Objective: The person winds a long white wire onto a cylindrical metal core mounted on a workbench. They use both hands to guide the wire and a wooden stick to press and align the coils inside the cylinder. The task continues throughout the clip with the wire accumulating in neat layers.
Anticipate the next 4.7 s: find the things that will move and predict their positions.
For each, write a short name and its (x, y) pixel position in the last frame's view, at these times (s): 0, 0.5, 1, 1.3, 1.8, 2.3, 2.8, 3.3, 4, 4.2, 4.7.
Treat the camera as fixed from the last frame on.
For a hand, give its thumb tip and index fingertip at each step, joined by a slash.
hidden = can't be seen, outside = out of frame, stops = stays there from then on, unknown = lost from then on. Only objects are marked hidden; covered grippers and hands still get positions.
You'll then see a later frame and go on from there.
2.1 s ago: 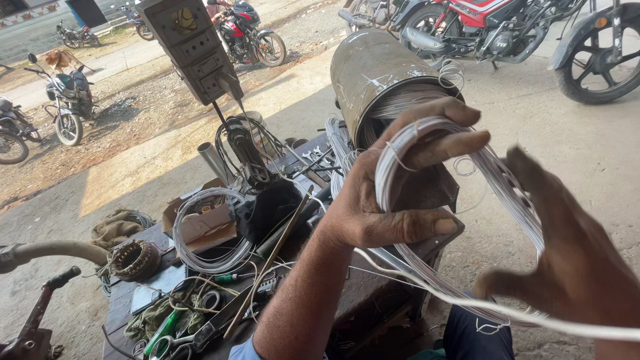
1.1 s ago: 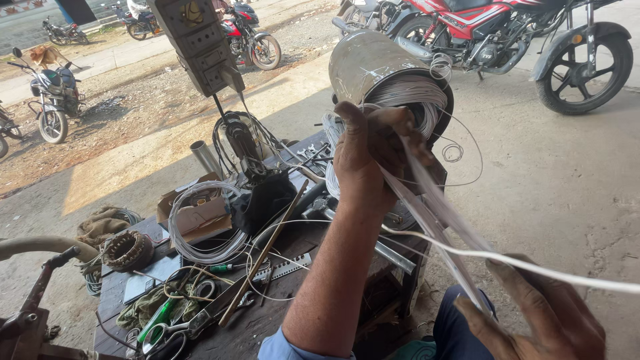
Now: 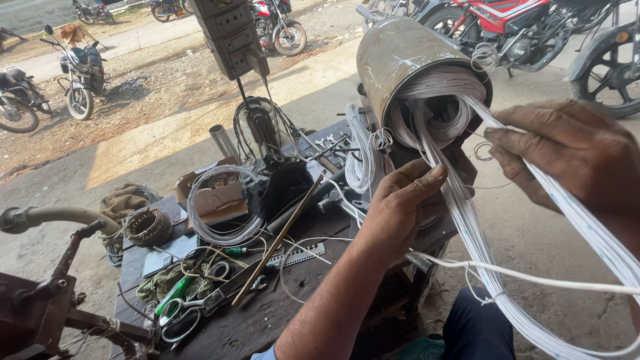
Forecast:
long looped bundle of white wire: (515, 225) (521, 226) (507, 227) (497, 225) (485, 224) (484, 221) (463, 217) (477, 223) (475, 215) (471, 213) (457, 225)
left hand: (436, 169)/(449, 166) (423, 109)/(381, 65) (398, 86)/(421, 38) (429, 61)/(442, 56) (381, 142)/(400, 100) (413, 161)/(416, 139) (407, 160)/(411, 133) (416, 172)/(410, 146) (423, 175)/(410, 152) (425, 174)/(407, 151) (404, 128)/(406, 112)
right hand: (495, 156)/(498, 138) (489, 151)/(487, 130) (489, 154)/(487, 135) (466, 159)/(468, 142) (469, 165)/(474, 143) (465, 166)/(476, 133) (467, 146)/(463, 124) (465, 173)/(466, 134) (483, 182)/(464, 138) (474, 199)/(462, 137) (454, 196)/(456, 169)

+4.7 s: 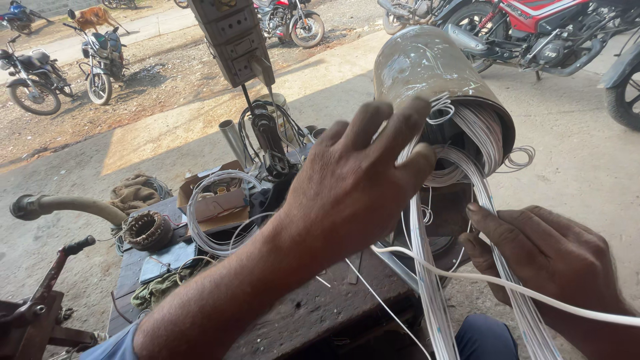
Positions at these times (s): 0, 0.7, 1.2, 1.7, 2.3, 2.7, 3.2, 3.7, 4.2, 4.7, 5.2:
long looped bundle of white wire: (470, 280) (491, 301) (500, 310) (501, 310) (509, 311) (520, 304) (529, 309) (496, 293) (521, 292) (515, 279) (493, 273)
left hand: (415, 170)/(419, 153) (438, 147)/(434, 133) (425, 141)/(426, 122) (439, 125)/(427, 128) (464, 127)/(449, 118) (470, 133)/(455, 116) (453, 165)/(474, 155) (423, 250)/(442, 211) (429, 232)/(428, 208) (419, 201)/(417, 178) (417, 207)/(419, 176)
right hand: (469, 245)/(474, 215) (473, 221)/(479, 194) (489, 222)/(493, 196) (486, 229)/(491, 206) (513, 270)/(520, 249) (517, 264)/(522, 242) (532, 257)/(525, 235) (494, 214)/(487, 197) (469, 205)/(476, 160) (472, 212)/(472, 159) (508, 192)/(473, 158)

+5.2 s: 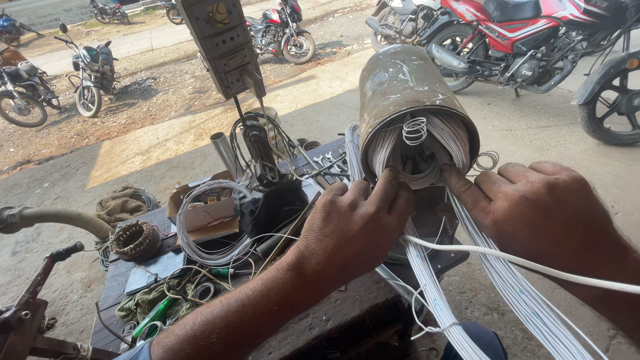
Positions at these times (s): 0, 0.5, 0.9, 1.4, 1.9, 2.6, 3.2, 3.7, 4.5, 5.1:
long looped bundle of white wire: (470, 270) (484, 249) (484, 257) (449, 274) (435, 268) (436, 258) (438, 255) (433, 265) (428, 281) (428, 279)
left hand: (399, 209)/(400, 179) (403, 204)/(386, 196) (400, 198)/(388, 187) (395, 197)/(401, 172) (406, 203)/(410, 162) (395, 191)/(401, 168) (402, 194)/(409, 156) (392, 189)/(410, 157) (403, 196)/(399, 187) (408, 189)/(404, 184)
right hand: (483, 195)/(450, 164) (475, 193)/(458, 157) (469, 185)/(461, 158) (458, 214)/(443, 166) (471, 212)/(447, 172) (468, 194)/(444, 166) (466, 203)/(442, 167) (462, 192)/(438, 163) (458, 209)/(445, 172) (462, 206)/(445, 166)

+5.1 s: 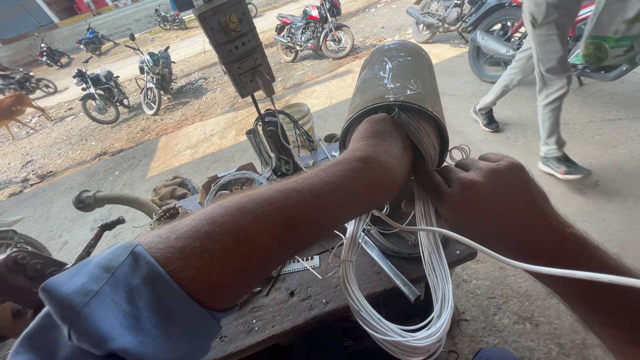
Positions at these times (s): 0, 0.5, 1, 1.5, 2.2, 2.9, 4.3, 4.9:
long looped bundle of white wire: (397, 265) (404, 254) (446, 240) (457, 223) (449, 239) (416, 243) (373, 244) (366, 239)
left hand: (387, 181)/(385, 176) (361, 181)/(384, 172) (374, 190)/(368, 176) (379, 193)/(371, 182) (374, 189)/(367, 173) (374, 182)/(372, 174) (354, 164)/(347, 158) (344, 160)/(339, 160)
right hand: (431, 198)/(414, 159) (434, 188)/(414, 153) (465, 197)/(440, 155) (451, 210)/(459, 153) (461, 211)/(443, 156) (438, 183)/(440, 172) (362, 231)/(362, 214) (340, 219)/(369, 163)

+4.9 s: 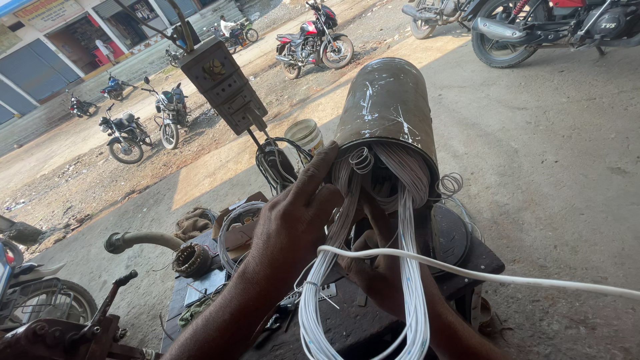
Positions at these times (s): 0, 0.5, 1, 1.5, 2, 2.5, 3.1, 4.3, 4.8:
long looped bundle of white wire: (370, 280) (366, 278) (364, 290) (353, 291) (364, 294) (335, 293) (365, 292) (374, 281) (408, 271)
left hand: (334, 199)/(329, 200) (337, 210)/(334, 206) (349, 206)/(333, 207) (345, 208)/(328, 205) (354, 220)/(335, 212) (339, 204)/(327, 201) (347, 201)/(338, 190) (340, 197)/(342, 181) (350, 206)/(349, 182)
right hand: (342, 258)/(367, 192) (351, 257)/(358, 192) (349, 250)/(358, 191) (346, 251)/(356, 185) (350, 244)/(359, 184) (328, 256)/(333, 204) (339, 233)/(349, 186) (337, 237)/(354, 192) (403, 289)/(414, 242)

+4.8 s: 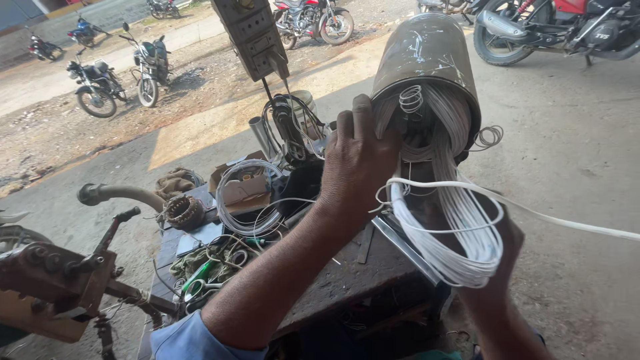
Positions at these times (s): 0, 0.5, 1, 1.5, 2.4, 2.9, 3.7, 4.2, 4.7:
long looped bundle of white wire: (440, 215) (515, 223) (489, 206) (471, 205) (491, 227) (491, 221) (468, 183) hidden hidden
cylindrical metal motor stator: (425, 85) (424, 77) (407, 72) (402, 73) (407, 79) (412, 84) (421, 99) hidden hidden
thick white cable: (520, 206) (520, 206) (520, 206) (520, 206) (520, 206) (526, 216) (362, 265) (289, 306) (403, 286)
left hand: (385, 152)/(390, 127) (412, 159)/(410, 133) (399, 151)/(392, 137) (398, 146)/(388, 140) (409, 148)/(398, 133) (398, 151)/(400, 140) (416, 143)/(418, 138) unknown
right hand: (432, 232)/(449, 189) (474, 190)/(473, 133) (494, 194)/(473, 132) (479, 166)/(475, 128) (476, 210)/(482, 150) (569, 218)/(574, 158) (401, 344)/(395, 292) (289, 329)/(274, 296) (380, 331)/(375, 299)

